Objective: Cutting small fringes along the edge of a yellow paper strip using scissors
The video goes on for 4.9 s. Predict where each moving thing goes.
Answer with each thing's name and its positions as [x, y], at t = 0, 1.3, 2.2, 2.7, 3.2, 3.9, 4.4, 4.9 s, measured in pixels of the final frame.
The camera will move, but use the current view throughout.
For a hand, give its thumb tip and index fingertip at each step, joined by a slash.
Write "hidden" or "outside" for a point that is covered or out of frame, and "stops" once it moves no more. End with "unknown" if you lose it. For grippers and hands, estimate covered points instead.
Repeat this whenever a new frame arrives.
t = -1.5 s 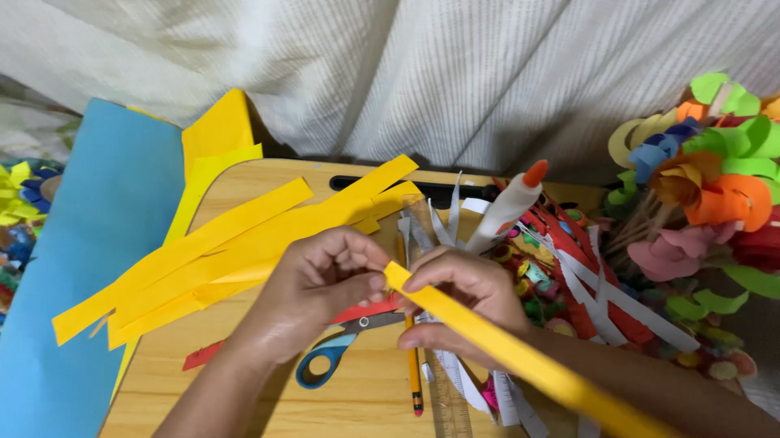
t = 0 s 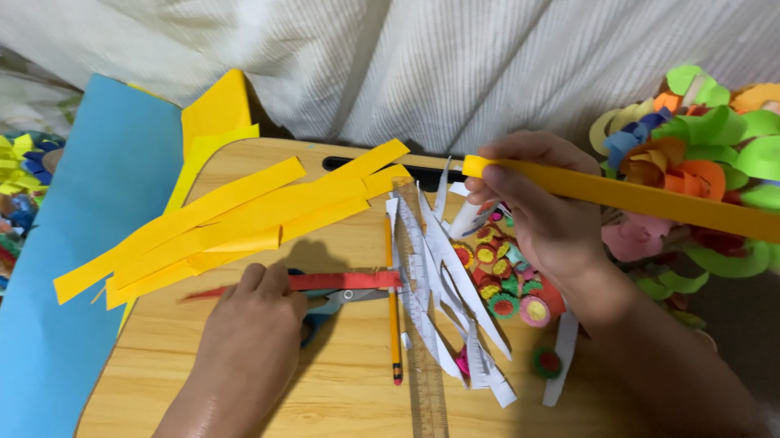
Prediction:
long folded yellow paper strip: [622, 196] [617, 207] [574, 228] [560, 246] [564, 247] [576, 249] [571, 250] [568, 248]
blue-handled scissors: [335, 298] [289, 244] [336, 190] [384, 240] [401, 248] [405, 257] [406, 262] [405, 264]
left hand: [289, 319]/[288, 319] [250, 294]/[278, 285] [355, 240]/[334, 194] [415, 280]/[406, 250] [414, 294]/[409, 250] [401, 306]/[414, 256] [399, 314]/[405, 273] [401, 314]/[400, 279]
right hand: [491, 169]/[488, 153] [475, 177]/[471, 171] [439, 210]/[430, 203] [437, 216]/[436, 198] [440, 218]/[440, 199] [441, 222]/[452, 202] [436, 229]/[446, 209] [435, 232]/[447, 216]

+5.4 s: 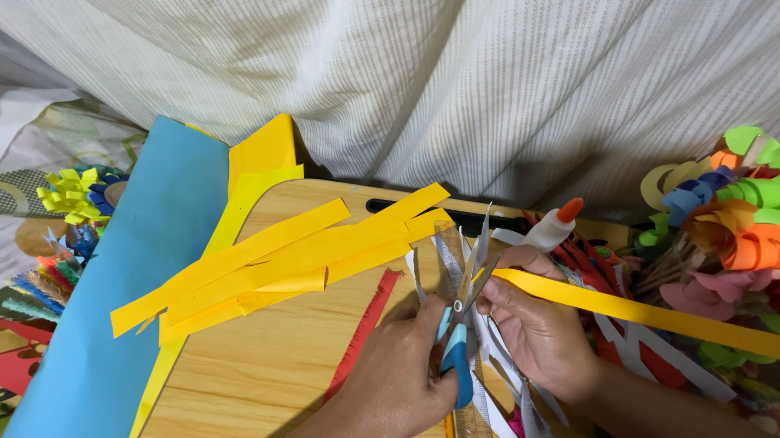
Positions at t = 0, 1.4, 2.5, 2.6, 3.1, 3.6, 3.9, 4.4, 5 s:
long folded yellow paper strip: [634, 311] [632, 312] [640, 306] [657, 276] [723, 238] [710, 241] [702, 244] [691, 245] [668, 289]
blue-handled scissors: [457, 316] [458, 320] [457, 321] [442, 309] [401, 279] [403, 280] [409, 284] [416, 289] [446, 315]
left hand: [450, 370]/[449, 328] [450, 379]/[449, 338] [451, 370]/[459, 343] [442, 354]/[451, 316] [426, 315]/[420, 281] [428, 319]/[423, 285] [428, 322]/[424, 293] [427, 327]/[433, 301] [439, 360]/[453, 320]
right hand: [487, 286]/[498, 267] [486, 286]/[498, 268] [503, 275]/[514, 256] [526, 262]/[542, 236] [570, 215]/[586, 198] [555, 222]/[570, 206] [548, 227]/[561, 210] [541, 229]/[553, 214] [519, 246]/[524, 236]

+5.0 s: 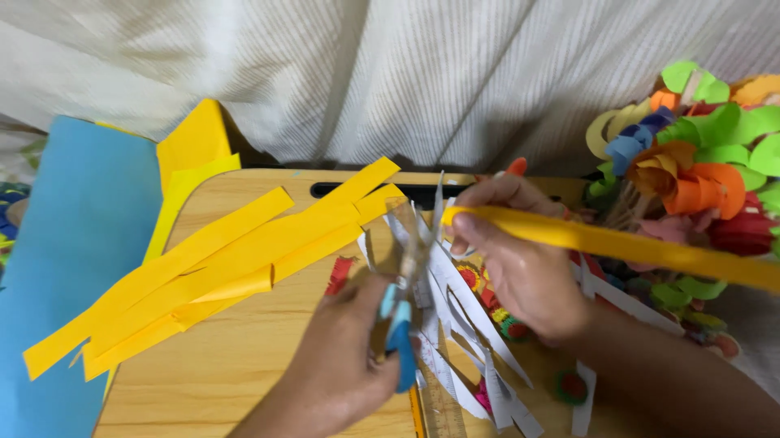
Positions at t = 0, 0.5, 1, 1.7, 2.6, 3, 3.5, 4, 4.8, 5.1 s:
long folded yellow paper strip: [613, 245] [589, 269] [579, 275] [583, 279] [580, 282] stops
blue-handled scissors: [401, 298] [411, 296] [409, 299] [409, 301] [412, 303] stops
left hand: [398, 346]/[408, 302] [416, 347]/[410, 308] [417, 350]/[409, 309] [418, 346]/[399, 319] [408, 356]/[403, 315] [416, 356]/[405, 315] [413, 361]/[403, 309] [412, 360]/[405, 307] [414, 361]/[414, 305] [415, 360]/[414, 317]
right hand: [463, 218]/[467, 207] [445, 249]/[452, 230] [436, 258]/[443, 239] [432, 263]/[441, 242] stops

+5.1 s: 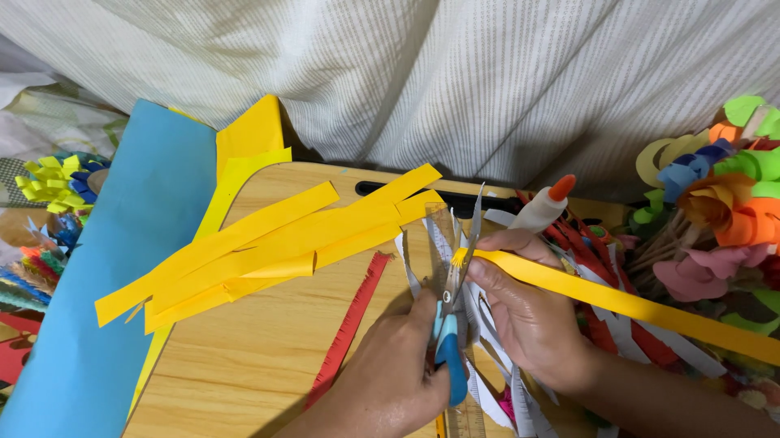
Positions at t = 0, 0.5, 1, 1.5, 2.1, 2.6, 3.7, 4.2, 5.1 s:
long folded yellow paper strip: [619, 302] [621, 303] [619, 300] [619, 297] [620, 300] [618, 299] [622, 293] [623, 296] [640, 231]
left hand: [445, 357]/[448, 317] [452, 357]/[460, 302] [448, 361]/[458, 307] [449, 358]/[455, 325] [444, 356]/[441, 291] [446, 356]/[445, 305] [446, 357]/[451, 316] [449, 356]/[453, 321] [454, 354]/[468, 303]
right hand: [475, 269]/[486, 246] [474, 267]/[488, 247] [477, 267]/[489, 247] [474, 265]/[484, 243] [475, 267]/[490, 243] [475, 265]/[490, 241] [476, 264]/[484, 241] [476, 266]/[487, 244] [508, 228]/[514, 214]

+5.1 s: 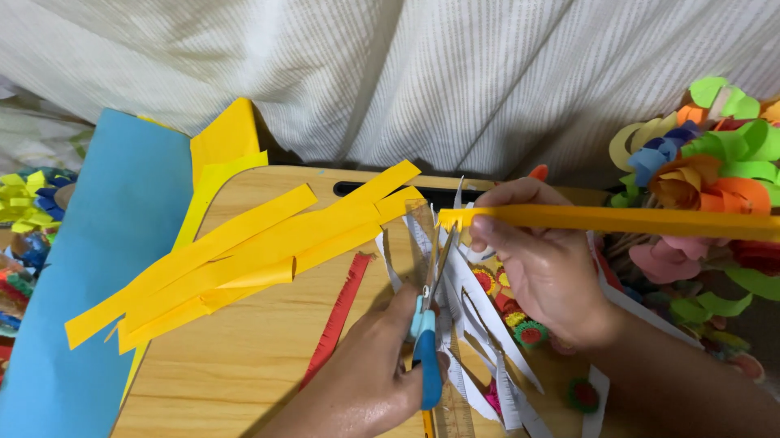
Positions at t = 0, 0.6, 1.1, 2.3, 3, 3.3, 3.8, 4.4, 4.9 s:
long folded yellow paper strip: [609, 219] [593, 244] [589, 272] [587, 276] [586, 275] stops
left hand: [434, 354]/[448, 301] [431, 349]/[424, 313] [440, 347]/[433, 309] [436, 351]/[432, 298] [427, 353]/[429, 315] [432, 358]/[447, 301] [434, 357]/[442, 314] [427, 358]/[431, 314] [434, 360]/[443, 315]
right hand: [481, 223]/[486, 208] [469, 240]/[474, 220] [453, 260]/[461, 240] stops

